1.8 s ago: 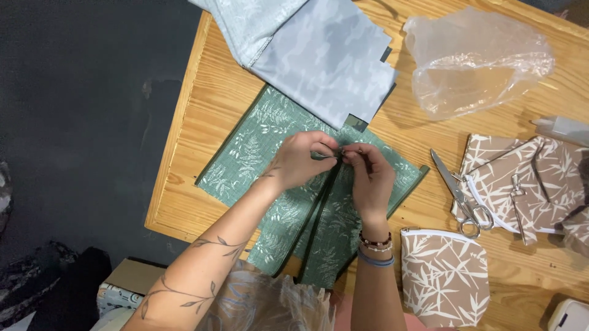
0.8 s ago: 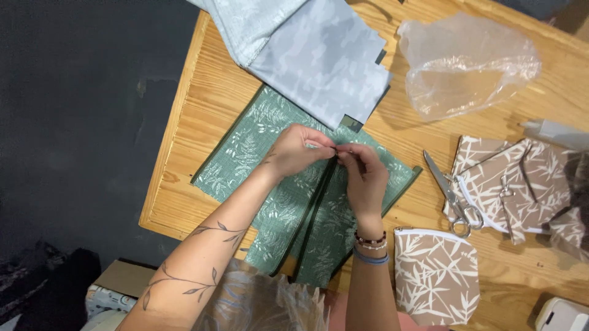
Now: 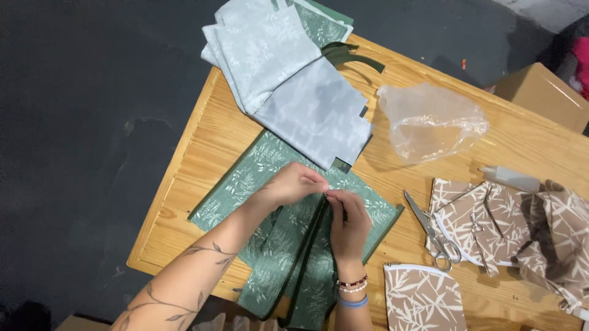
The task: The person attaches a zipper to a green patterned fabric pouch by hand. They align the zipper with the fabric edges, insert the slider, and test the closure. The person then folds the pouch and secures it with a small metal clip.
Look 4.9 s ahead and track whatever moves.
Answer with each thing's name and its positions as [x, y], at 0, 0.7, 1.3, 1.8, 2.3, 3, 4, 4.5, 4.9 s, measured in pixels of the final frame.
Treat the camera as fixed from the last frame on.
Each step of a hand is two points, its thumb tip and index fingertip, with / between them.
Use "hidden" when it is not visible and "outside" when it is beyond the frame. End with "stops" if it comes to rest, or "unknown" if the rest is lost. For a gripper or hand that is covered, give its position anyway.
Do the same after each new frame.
small metal zipper slider: [326, 193] [330, 199] [330, 199] [329, 201] [331, 201] [331, 202] [330, 201] [330, 202] [329, 207]
left hand: [326, 188]/[329, 185] [328, 191]/[329, 184] [330, 190]/[333, 188] [328, 191]/[331, 191] [330, 193]/[332, 194] [331, 194]/[332, 194] [324, 208]/[330, 191] [330, 198]/[333, 196] [331, 208]/[336, 199]
right hand: [333, 194]/[328, 191] [332, 200]/[353, 177] [330, 204]/[338, 201] [323, 205]/[326, 208] [327, 206]/[328, 206] [332, 205]/[330, 204] [326, 203]/[328, 206] stops

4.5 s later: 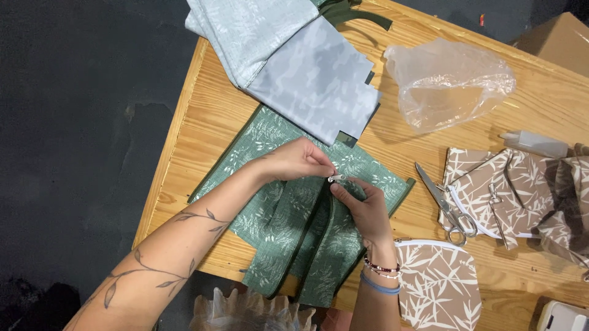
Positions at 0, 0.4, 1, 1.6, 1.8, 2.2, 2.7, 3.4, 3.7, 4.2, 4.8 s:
small metal zipper slider: [334, 178] [334, 184] [335, 180] [337, 179] [337, 181] [336, 181] [337, 183] [337, 180] [337, 180] [338, 183] [333, 195]
left hand: [334, 174]/[337, 172] [336, 184]/[341, 175] [337, 175]/[345, 168] [340, 178]/[348, 171] [339, 180]/[347, 173] [338, 180]/[347, 173] [342, 182]/[356, 172] [340, 176]/[350, 170] [338, 174]/[349, 169] [341, 175]/[343, 170] [341, 163]/[353, 152]
right hand: [328, 181]/[330, 185] [330, 183]/[331, 186] [334, 183]/[358, 182] [334, 184]/[360, 177] [332, 185]/[361, 174] [336, 186]/[361, 179] [337, 184]/[362, 181] [343, 184]/[347, 174] [341, 185]/[343, 177] [336, 187]/[345, 181] [335, 206]/[339, 199]

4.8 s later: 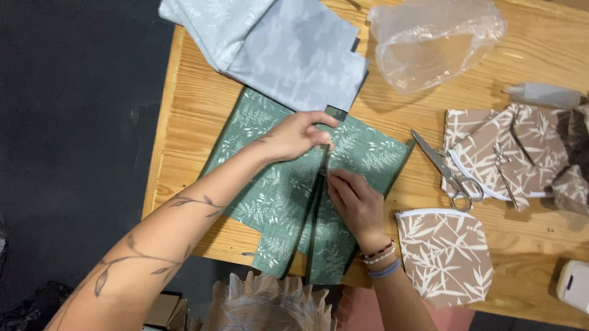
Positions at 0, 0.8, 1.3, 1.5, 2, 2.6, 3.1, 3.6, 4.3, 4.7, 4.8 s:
small metal zipper slider: [324, 172] [322, 172] [323, 173] [323, 173] [325, 170] [326, 160] [327, 157] stops
left hand: [326, 138]/[338, 126] [322, 165]/[326, 149] [323, 166]/[325, 149] [323, 165]/[325, 150] [328, 181]/[323, 141] [320, 176]/[317, 144] [328, 152]/[326, 139] [321, 169]/[326, 137] [325, 149]/[326, 142] stops
right hand: [327, 183]/[330, 175] [324, 182]/[325, 177] [325, 180]/[327, 178] [325, 180]/[327, 177] [330, 170]/[333, 163] [329, 161]/[334, 159] [329, 158]/[330, 152] [337, 156]/[336, 148] [336, 155]/[336, 149] [333, 156]/[332, 149] [328, 157]/[328, 150]

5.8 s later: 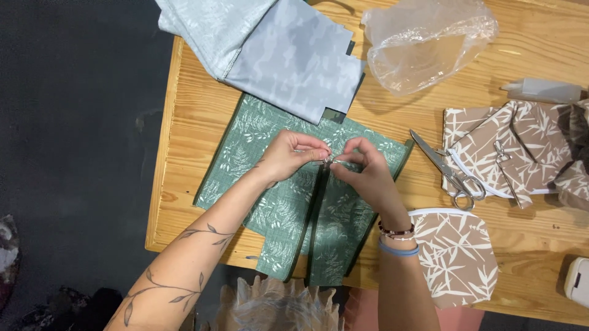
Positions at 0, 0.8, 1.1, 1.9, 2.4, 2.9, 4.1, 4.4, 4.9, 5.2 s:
small metal zipper slider: [329, 159] [325, 167] [325, 167] [323, 171] [323, 173] [323, 169] [324, 165] stops
left hand: [328, 152]/[330, 143] [330, 161]/[333, 153] [331, 160]/[334, 153] [330, 162]/[333, 154] [331, 166]/[334, 157] [329, 146]/[330, 157] [325, 155]/[332, 147] [327, 144]/[330, 149] [337, 158]/[334, 152] [338, 158]/[335, 152]
right hand: [331, 167]/[343, 154] [326, 174]/[350, 157] [328, 174]/[349, 158] [328, 175]/[347, 154] [333, 174]/[357, 159] [329, 173]/[358, 161] [327, 172]/[347, 154] [327, 172]/[347, 154] [317, 181]/[344, 161] [319, 175]/[319, 167]

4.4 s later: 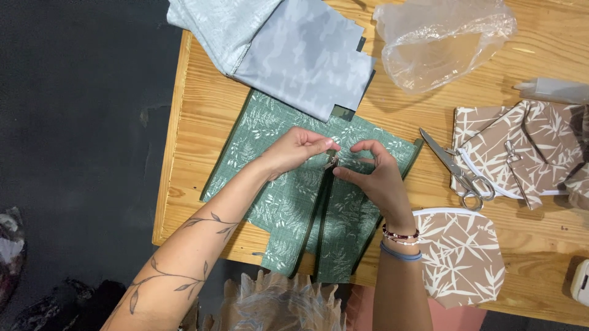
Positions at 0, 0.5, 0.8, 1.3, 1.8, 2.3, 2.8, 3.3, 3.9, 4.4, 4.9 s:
left hand: [334, 141]/[337, 146] [344, 155]/[341, 148] [344, 155]/[341, 148] [341, 152]/[340, 149] [341, 152]/[341, 150] [337, 154]/[339, 146] [334, 163]/[337, 146] [334, 160]/[336, 146] [334, 162]/[338, 146] [337, 169]/[340, 149] [337, 168]/[341, 156]
right hand: [334, 169]/[354, 151] [324, 178]/[352, 158] [325, 172]/[326, 164] [343, 167]/[337, 160] [347, 165]/[338, 164] [338, 165]/[337, 164] [341, 164]/[341, 162] [339, 172]/[338, 161] [342, 171]/[337, 170] [338, 168]/[337, 169] [336, 173]/[336, 174]

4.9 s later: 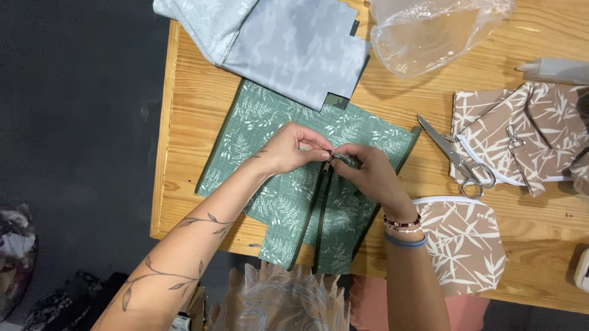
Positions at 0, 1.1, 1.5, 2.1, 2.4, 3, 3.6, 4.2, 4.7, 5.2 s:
small metal zipper slider: [329, 162] [326, 158] [327, 153] [325, 154] [324, 157] [321, 164] [319, 172] stops
left hand: [331, 158]/[335, 146] [323, 166]/[323, 160] [329, 164]/[323, 160] [320, 161]/[319, 169] [318, 161]/[322, 163] [321, 160]/[317, 171] [314, 186]/[309, 169] [325, 194]/[328, 163] [316, 179]/[313, 149] [332, 215]/[320, 209]
right hand: [330, 164]/[330, 165] [329, 151]/[333, 148] [330, 150]/[333, 140] [326, 144]/[332, 136] [324, 145]/[331, 137] [324, 146]/[329, 142] [370, 142]/[363, 136] [331, 165]/[344, 156] [335, 160]/[341, 159] [310, 185]/[316, 164]

